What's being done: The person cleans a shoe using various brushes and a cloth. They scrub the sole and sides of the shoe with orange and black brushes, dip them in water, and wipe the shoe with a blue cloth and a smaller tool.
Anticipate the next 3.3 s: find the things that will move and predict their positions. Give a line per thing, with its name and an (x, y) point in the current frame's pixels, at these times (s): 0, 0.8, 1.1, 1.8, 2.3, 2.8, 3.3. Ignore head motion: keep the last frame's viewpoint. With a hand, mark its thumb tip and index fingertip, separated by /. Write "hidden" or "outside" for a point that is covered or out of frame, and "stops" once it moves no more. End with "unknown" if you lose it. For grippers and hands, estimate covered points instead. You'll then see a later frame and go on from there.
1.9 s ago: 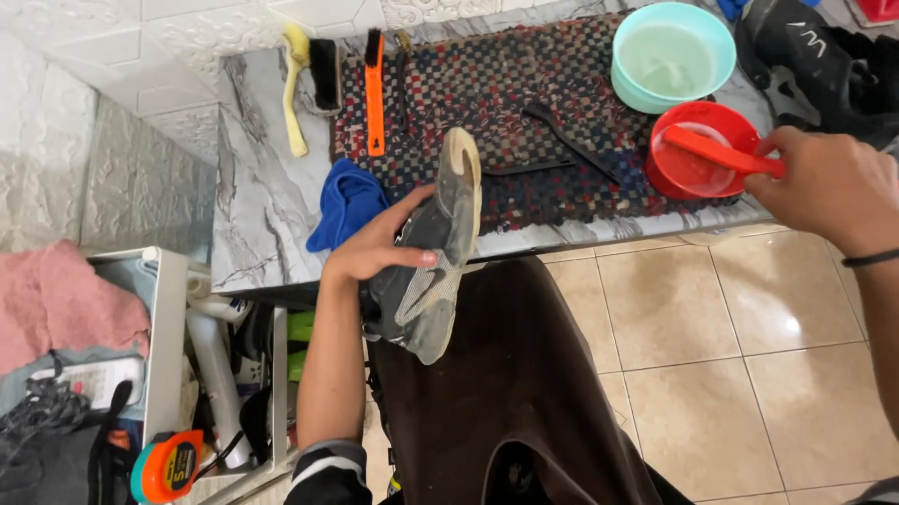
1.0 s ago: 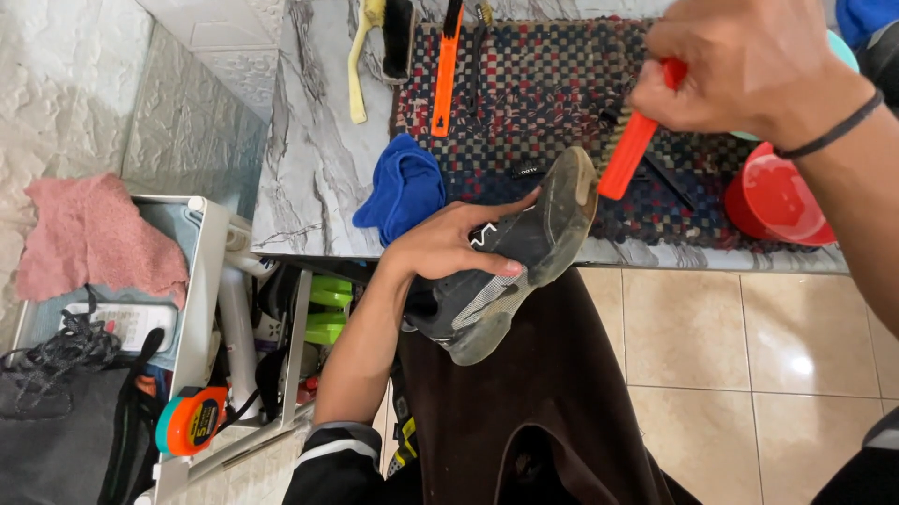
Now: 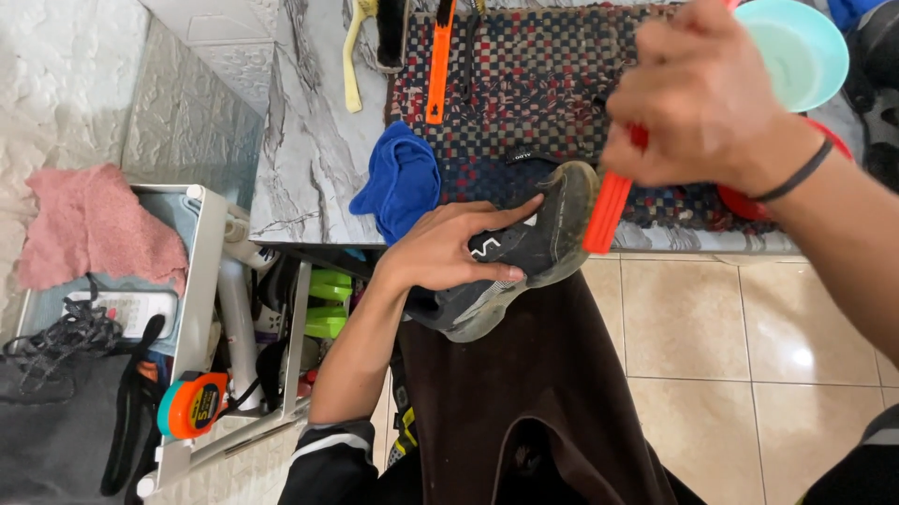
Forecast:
black sneaker with pale sole: (508, 258) (503, 287) (500, 284) (497, 283) (497, 279) (487, 278) (487, 277)
red-orange wire brush: (635, 147) (676, 143) (663, 158) (647, 193) (653, 170) (615, 217) (650, 166)
left hand: (522, 274)/(540, 201) (514, 318)/(528, 233) (509, 317)/(523, 241) (507, 316)/(518, 244) (507, 315)/(516, 240) (507, 307)/(513, 230) (503, 303)/(507, 230)
right hand: (630, 116)/(670, 127) (693, 118)/(713, 143) (662, 133)/(669, 174) (645, 163)/(660, 212) (652, 144)/(657, 189) (610, 185)/(631, 219) (659, 137)/(654, 187)

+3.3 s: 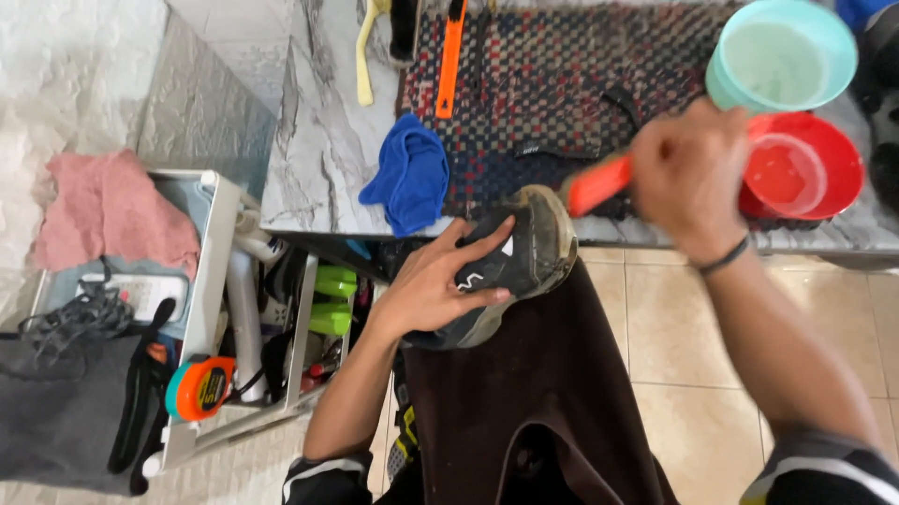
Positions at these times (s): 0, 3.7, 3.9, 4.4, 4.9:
black sneaker with pale sole: (494, 267) (493, 251) (489, 246) (476, 227) (471, 230)
red-orange wire brush: (657, 160) (597, 159) (597, 159) (634, 132) (821, 71)
left hand: (509, 293)/(515, 221) (502, 272)/(501, 197) (502, 263)/(500, 188) (480, 227)/(500, 202) (467, 240)/(486, 219)
right hand: (667, 131)/(660, 181) outside outside/(895, 104) (635, 159)/(632, 141) (822, 86)/(849, 78)

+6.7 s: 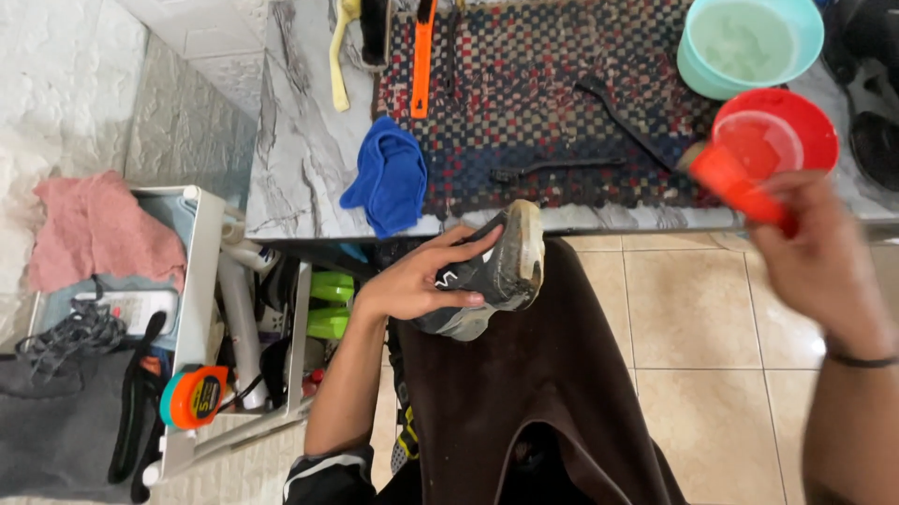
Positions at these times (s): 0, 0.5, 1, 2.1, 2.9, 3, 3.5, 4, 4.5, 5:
black sneaker with pale sole: (478, 275) (507, 314) (510, 349) (462, 331) (437, 310) (443, 315) (443, 308) (433, 312) (428, 303) (437, 298)
red-orange wire brush: (759, 201) (636, 275) (644, 280) (598, 337) (630, 276) (647, 265) (616, 281) (620, 274) (590, 294) (609, 263)
left hand: (483, 301)/(503, 230) (499, 350)/(526, 289) (497, 390)/(527, 334) (453, 341)/(518, 335) (428, 315)/(493, 306) (429, 318)/(493, 309) (419, 321)/(480, 305) (412, 320)/(472, 301) (407, 315)/(470, 292) (420, 325)/(464, 300)
right hand: (756, 223)/(766, 188) (629, 242)/(625, 271) (626, 266)/(636, 288) (611, 294)/(625, 323) (619, 252)/(628, 275) (642, 240)/(650, 261) (613, 256)/(625, 288) (619, 244)/(637, 275) (591, 261)/(594, 296) (610, 244)/(616, 276)

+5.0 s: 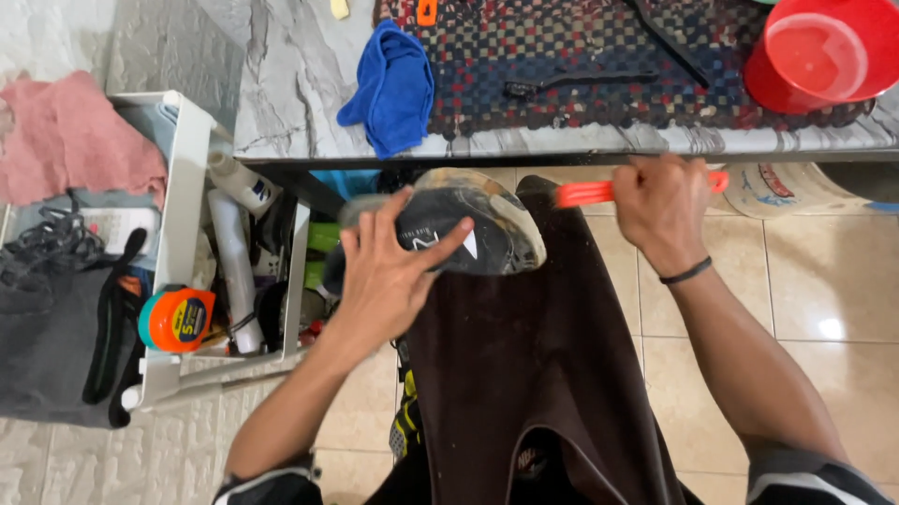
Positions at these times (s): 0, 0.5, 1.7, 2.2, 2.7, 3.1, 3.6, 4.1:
black sneaker with pale sole: (442, 229) (446, 236) (451, 234) (459, 231) (461, 242) (465, 234) (460, 220) (462, 234)
red-orange wire brush: (636, 188) (596, 231) (591, 224) (650, 151) (633, 155) (652, 150) (594, 202) (653, 152)
left hand: (423, 262)/(473, 227) (429, 259)/(488, 227) (456, 263)/(487, 230) (455, 266)/(480, 226) (456, 270)/(485, 232) (458, 265)/(490, 227) stops
right hand: (635, 179)/(640, 214) (604, 202)/(614, 240) (597, 189)/(611, 216) (632, 139)/(641, 174) (625, 141)/(633, 172) (661, 122)/(682, 160) (606, 168)/(624, 199) (650, 130)/(661, 159)

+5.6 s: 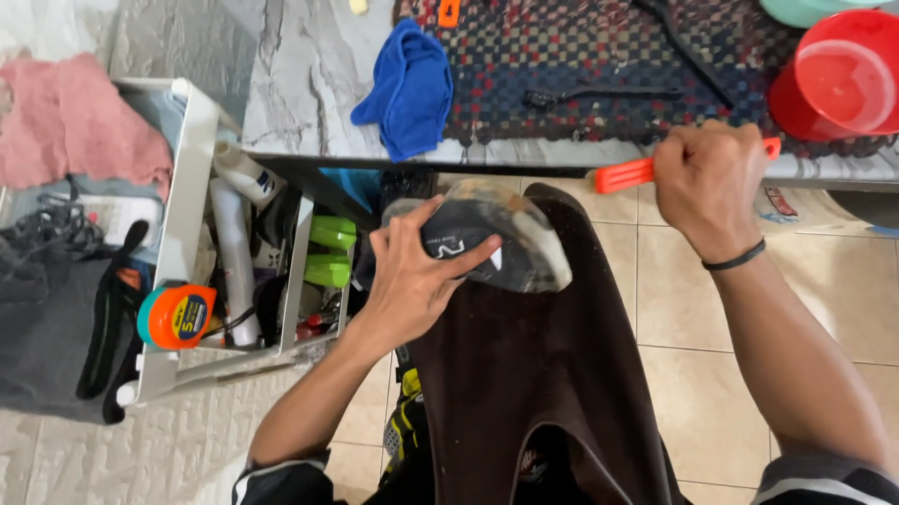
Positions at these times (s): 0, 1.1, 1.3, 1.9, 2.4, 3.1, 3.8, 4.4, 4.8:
black sneaker with pale sole: (475, 241) (472, 230) (479, 235) (482, 227) (489, 231) (492, 210) (479, 185) (484, 196) (495, 195)
red-orange wire brush: (680, 164) (675, 166) (640, 192) (666, 163) (681, 136) outside outside outside (781, 172)
left hand: (446, 261)/(496, 239) (466, 265)/(493, 237) (470, 268)/(496, 241) (482, 268)/(497, 224) (485, 270)/(499, 221) (491, 221)/(481, 156) (462, 187)/(496, 149) (474, 206)/(521, 161) (486, 215)/(534, 172)
right hand: (683, 145)/(700, 183) (655, 145)/(668, 189) (634, 166)/(643, 197) (660, 147)/(668, 187) (690, 116)/(704, 153) outside outside outside (771, 192)/(773, 153)

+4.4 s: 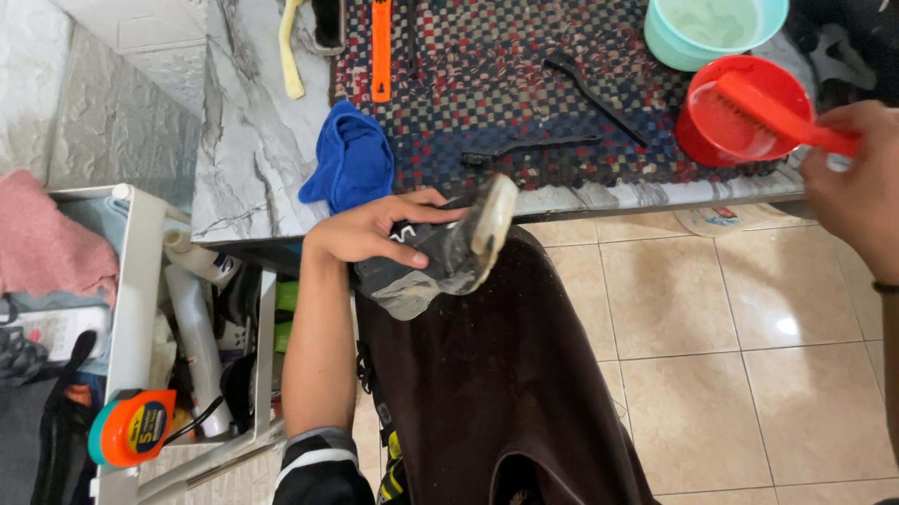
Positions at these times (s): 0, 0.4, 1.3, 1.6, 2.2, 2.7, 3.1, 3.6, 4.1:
black sneaker with pale sole: (435, 252) (444, 252) (455, 252) (461, 248) (462, 300) (465, 311) (449, 300) (428, 291) (336, 270)
red-orange wire brush: (791, 123) (697, 197) (604, 141) (607, 136) (612, 193) (636, 231) (665, 166) (523, 150) (470, 125)
left hand: (427, 264)/(466, 215) (437, 273)/(478, 226) (460, 259)/(489, 211) (465, 259)/(493, 211) (469, 304)/(501, 260) (467, 315)/(498, 272) (455, 310)/(481, 265) (429, 298)/(455, 241) (331, 282)/(294, 232)
right hand: (813, 155)/(824, 119) (693, 215)/(688, 181) (619, 101)/(649, 125) (615, 100)/(641, 130) (589, 181)/(617, 203) (627, 199)/(629, 223) (633, 164)/(647, 177) (536, 160)/(523, 141) (369, 194)/(378, 140)

